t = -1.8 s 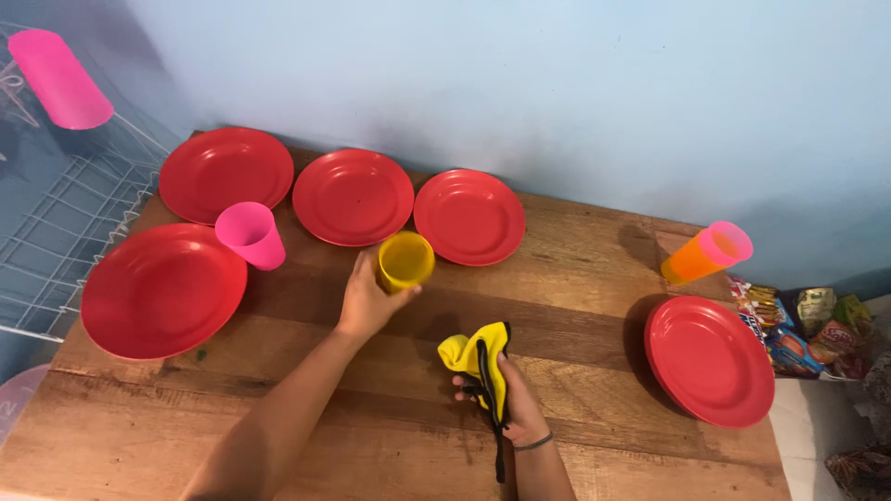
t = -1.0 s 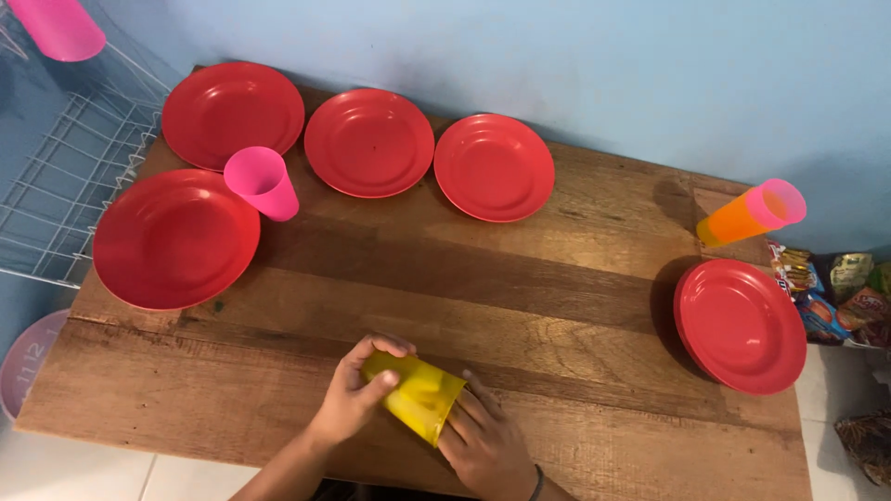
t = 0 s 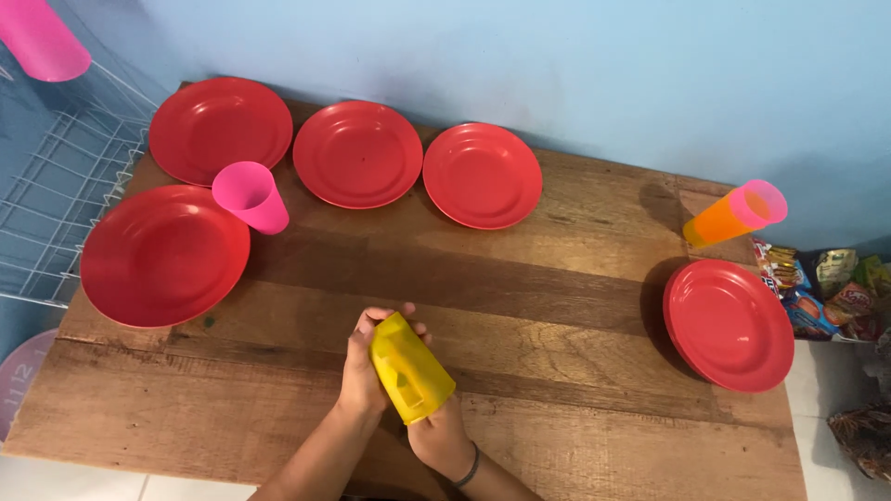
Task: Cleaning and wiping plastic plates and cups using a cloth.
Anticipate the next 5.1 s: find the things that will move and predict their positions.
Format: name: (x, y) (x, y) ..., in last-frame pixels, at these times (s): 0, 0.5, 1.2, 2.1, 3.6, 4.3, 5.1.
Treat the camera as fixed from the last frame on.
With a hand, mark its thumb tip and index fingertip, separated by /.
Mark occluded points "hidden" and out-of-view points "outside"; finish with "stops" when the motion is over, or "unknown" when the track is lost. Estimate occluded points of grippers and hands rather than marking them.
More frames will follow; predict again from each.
yellow plastic cup: (409, 369) (421, 352) (424, 358) (403, 328) (425, 356) (502, 319) (792, 190)
yellow cloth with black trim: (409, 377) (424, 363) (425, 366) (441, 359) (464, 360) (472, 319) (477, 295)
left hand: (367, 324)/(388, 318) (405, 325)/(403, 296) (401, 339)/(413, 292) (379, 315)/(369, 291) (433, 384)/(432, 318) (497, 330)/(503, 293) (802, 216)/(826, 151)
right hand: (403, 392)/(392, 371) (409, 373)/(412, 341) (418, 371)/(418, 346) (405, 382)/(431, 365) (442, 368)/(457, 349) (520, 297)/(513, 283) (494, 343)/(492, 333)

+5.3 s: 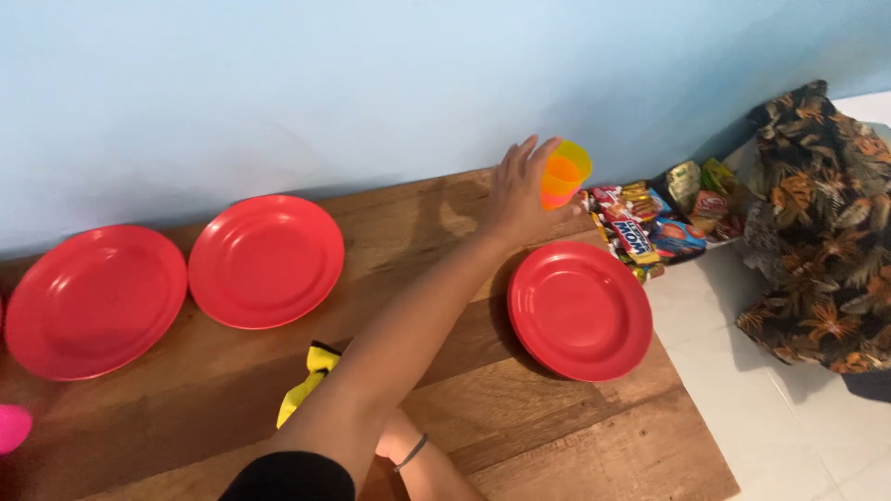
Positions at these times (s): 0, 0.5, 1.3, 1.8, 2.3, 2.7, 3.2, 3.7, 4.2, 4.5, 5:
yellow plastic cup: (564, 170) (551, 186) stops
yellow cloth with black trim: (308, 384) (321, 405) outside outside outside outside outside outside outside outside outside
red plastic plate: (266, 262) (266, 262) (241, 488) outside outside outside outside outside (251, 497) (241, 496) (177, 494)
left hand: (576, 209)/(555, 137) (210, 316)/(191, 353) outside outside outside outside outside outside outside outside outside
right hand: (340, 416)/(336, 407) (341, 380)/(321, 372) outside outside outside outside outside outside outside outside outside

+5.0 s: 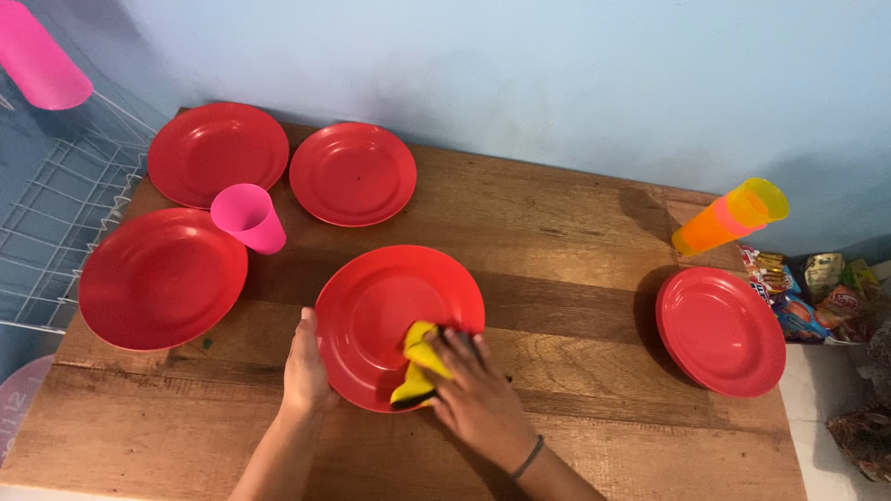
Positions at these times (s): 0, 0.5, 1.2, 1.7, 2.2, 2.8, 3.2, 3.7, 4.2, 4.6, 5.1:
yellow cloth with black trim: (422, 365) (378, 318) (386, 369) (457, 304) (424, 388) (530, 339) (377, 352) (363, 347) (478, 284) (371, 318) (441, 338)
red plastic plate: (400, 327) (423, 351) (431, 344) (410, 332) (426, 335) (413, 335) (434, 327) (417, 313) (405, 336) (428, 352) (383, 302)
left hand: (303, 314)/(343, 303) (336, 322)/(367, 318) (348, 330)/(371, 331) (326, 332)/(365, 323) (331, 322)/(370, 305) (341, 341)/(369, 322) (332, 347)/(392, 332) (329, 331)/(376, 316) (320, 334)/(370, 318) (335, 359)/(372, 330) (291, 323)/(344, 292)
right hand: (430, 405)/(424, 365) (389, 360)/(372, 315) (388, 412)/(376, 368) (446, 338)/(454, 292) (424, 424)/(411, 391) (547, 358)/(542, 326) (371, 393)/(365, 344) (365, 387)/(364, 350) (478, 300)/(472, 281) (367, 363)/(359, 321) (420, 370)/(437, 332)

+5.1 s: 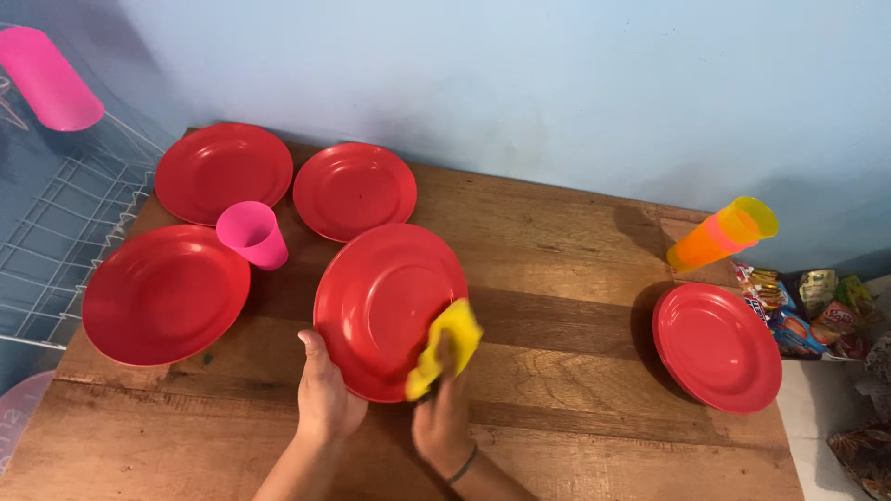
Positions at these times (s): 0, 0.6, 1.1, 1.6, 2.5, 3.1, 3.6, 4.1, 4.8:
yellow cloth with black trim: (445, 348) (463, 279) (482, 357) (490, 329) (478, 357) (387, 417) (417, 443) (376, 388) (429, 436)
red plastic plate: (390, 312) (401, 343) (420, 383) (404, 338) (402, 309) (385, 281) (637, 380) (735, 348) (717, 352)
left hand: (301, 331)/(352, 302) (327, 367)/(379, 346) (343, 352)/(370, 339) (321, 312)/(338, 306) (323, 315)/(339, 302) (322, 329)/(330, 320) (606, 423)/(641, 429) (720, 388)/(743, 388) (676, 423)/(727, 397)
right hand: (425, 379)/(442, 341) (461, 295)/(457, 274) (477, 358)/(472, 335) (481, 328)/(476, 311) (476, 351)/(470, 329) (394, 430)/(391, 403) (394, 425)/(387, 406) (384, 409)/(371, 395) (410, 419)/(400, 405)

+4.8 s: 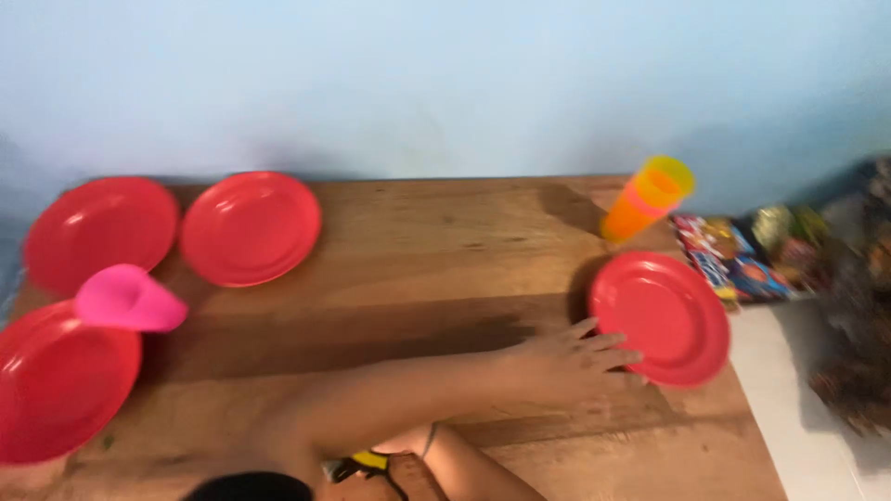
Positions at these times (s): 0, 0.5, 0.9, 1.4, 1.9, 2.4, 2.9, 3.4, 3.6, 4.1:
yellow cloth with black trim: (362, 463) (330, 416) (343, 388) (325, 431) (267, 437) (286, 390) (243, 451) (289, 432) (291, 407) (302, 392)
red plastic plate: (251, 228) (251, 228) (242, 239) (294, 380) (331, 416) (339, 431) (325, 394) (290, 412) stops
left hand: (599, 407)/(643, 371) (249, 263)/(266, 297) (219, 277)/(232, 268) (240, 436)/(243, 393) (243, 451)/(300, 421) (235, 457)/(301, 422) (216, 439)/(279, 403) (164, 449)/(240, 401) (160, 453)/(237, 403) (172, 453)/(245, 406)
right hand: (337, 450)/(328, 436) (343, 399)/(324, 395) (365, 364)/(332, 370) (335, 460)/(338, 398) (267, 462)/(253, 411) (271, 419)/(274, 362) outside/(213, 437) (299, 460)/(276, 443) (302, 440)/(289, 409) (321, 427)/(310, 404)

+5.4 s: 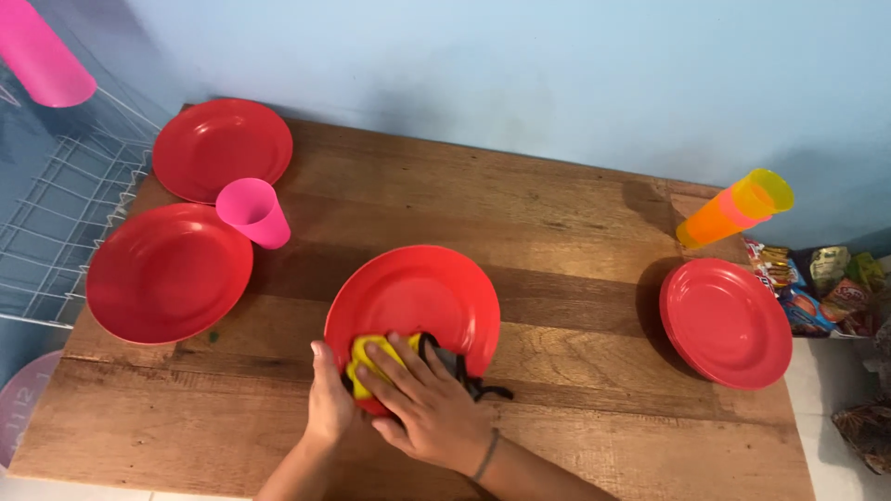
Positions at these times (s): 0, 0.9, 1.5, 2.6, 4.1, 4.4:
yellow cloth with black trim: (387, 363) (420, 390) (550, 340) (476, 340) (448, 315) (477, 354)
red plastic plate: (412, 330) (413, 332) (419, 336) (402, 329) (398, 373) (378, 335)
left hand: (314, 345)/(358, 330) (307, 321)/(353, 308) (345, 349)/(373, 326) (301, 335)/(361, 312) (327, 365)/(349, 366) (287, 353)/(309, 337)
right hand: (375, 422)/(362, 368) (433, 413)/(423, 391) (577, 344)/(558, 309) (472, 358)/(484, 308) (437, 325)/(437, 325) (477, 327)/(456, 316)

